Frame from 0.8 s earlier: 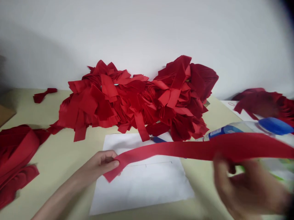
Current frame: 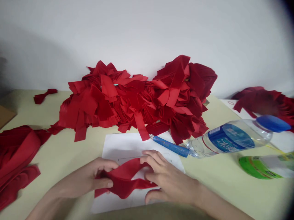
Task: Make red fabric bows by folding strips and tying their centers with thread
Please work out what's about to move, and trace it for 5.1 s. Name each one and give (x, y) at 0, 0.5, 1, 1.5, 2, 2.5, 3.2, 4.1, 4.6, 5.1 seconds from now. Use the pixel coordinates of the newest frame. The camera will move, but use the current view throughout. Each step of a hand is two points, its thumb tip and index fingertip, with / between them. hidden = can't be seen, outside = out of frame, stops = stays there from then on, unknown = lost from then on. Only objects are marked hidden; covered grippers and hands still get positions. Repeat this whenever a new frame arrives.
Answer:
red fabric strip: (129, 177) (136, 157) (141, 156) (144, 155) (146, 155) (146, 154) (146, 154) (143, 155) (143, 161) (159, 171)
left hand: (112, 181)/(118, 176) (114, 152)/(112, 149) (120, 153)/(117, 146) (120, 151)/(120, 152) (119, 151)/(118, 152) (120, 150)/(116, 161) (117, 152)/(113, 162) (116, 151)/(115, 158) (123, 161)/(121, 173) (144, 188)/(144, 210)
right hand: (145, 198)/(148, 181) (163, 154)/(164, 156) (164, 150)/(164, 147) (167, 152)/(167, 149) (173, 153)/(169, 151) (171, 151)/(173, 153) (171, 148)/(174, 153) (172, 147)/(178, 155) (166, 155)/(164, 148) (155, 184)/(146, 189)

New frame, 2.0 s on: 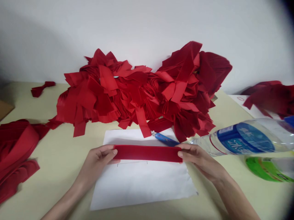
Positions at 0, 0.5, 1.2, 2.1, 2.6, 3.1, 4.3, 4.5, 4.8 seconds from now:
red fabric strip: (147, 153) (147, 152) (147, 152) (144, 153) (144, 160) (161, 173) (149, 174) (155, 173) (160, 172)
left hand: (119, 149)/(118, 149) (120, 148)/(115, 158) (117, 150)/(113, 159) (116, 149)/(115, 155) (123, 160)/(121, 171) (145, 192)/(144, 214) (91, 156)/(88, 172) (114, 165)/(114, 178) (117, 172)/(116, 182)
right hand: (177, 152)/(172, 150) (174, 150)/(176, 152) (175, 146)/(177, 151) (176, 145)/(181, 154) (169, 154)/(167, 147) (157, 188)/(147, 193) (203, 161)/(203, 163) (201, 159)/(200, 161) (200, 157)/(200, 158)

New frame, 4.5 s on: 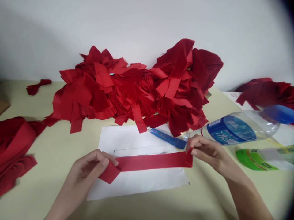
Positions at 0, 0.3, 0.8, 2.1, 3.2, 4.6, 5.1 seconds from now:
red fabric strip: (148, 163) (153, 162) (155, 162) (155, 164) (150, 162) (149, 161) (149, 161)
left hand: (109, 156)/(109, 168) (112, 162)/(111, 172) (113, 167)/(111, 178) (158, 177)/(154, 172) (145, 191)/(145, 172) (148, 187)/(142, 164) (147, 187)/(143, 165)
right hand: (191, 149)/(191, 151) (190, 148)/(190, 149) (193, 146)/(193, 149) (180, 157)/(181, 159) (174, 150)/(174, 152) stops

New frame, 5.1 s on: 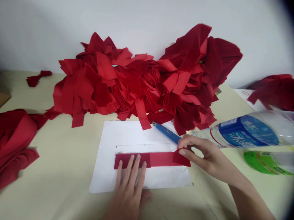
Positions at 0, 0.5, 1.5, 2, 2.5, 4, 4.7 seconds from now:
red fabric strip: (153, 159) (151, 159) (144, 159) (144, 160) (144, 159) (145, 160) (146, 160)
left hand: (150, 186)/(146, 164) (151, 186)/(146, 164) (150, 184)/(146, 165) (149, 185)/(146, 165) (151, 187)/(146, 165) (139, 153)/(143, 155) (138, 154)/(142, 159)
right hand: (179, 150)/(179, 152) (174, 151)/(174, 153) (170, 159)/(166, 156) (175, 166)/(169, 160) (175, 166)/(168, 160) (148, 173)/(149, 174) (149, 158)/(146, 157)

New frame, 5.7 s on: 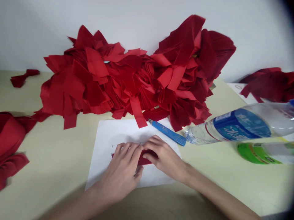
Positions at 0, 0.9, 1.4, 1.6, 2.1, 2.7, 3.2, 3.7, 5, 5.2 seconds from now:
left hand: (140, 162)/(144, 152) (134, 151)/(139, 150) (135, 152)/(138, 156) (136, 153)/(140, 155) (134, 148)/(136, 156) (136, 167)/(141, 168) (132, 167)/(137, 172) (136, 155)/(138, 164) (133, 151)/(135, 160) (133, 151)/(135, 159)
right hand: (146, 153)/(141, 153) (145, 153)/(142, 153) (144, 154)/(143, 154) (143, 153)/(145, 157) (152, 157)/(152, 153) (145, 169)/(145, 168) (143, 166)/(145, 172) (146, 157)/(143, 162) (145, 151)/(143, 148) (146, 151)/(145, 149)

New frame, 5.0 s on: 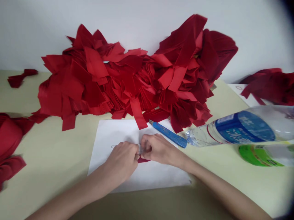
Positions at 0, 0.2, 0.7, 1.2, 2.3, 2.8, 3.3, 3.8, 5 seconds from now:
left hand: (133, 153)/(135, 163) (133, 153)/(135, 162) (135, 153)/(136, 158) (129, 160)/(135, 162) (134, 167)/(134, 172) (135, 162)/(135, 169) (136, 162)/(138, 166) (134, 159)/(135, 163) (137, 167)/(135, 170)
right hand: (145, 153)/(143, 150) (146, 153)/(145, 152) (144, 154)/(145, 154) (144, 155)/(142, 156) (147, 165)/(143, 162) (145, 163)/(144, 162) (146, 162)/(143, 158) (144, 159)/(145, 158) (148, 165)/(146, 163)

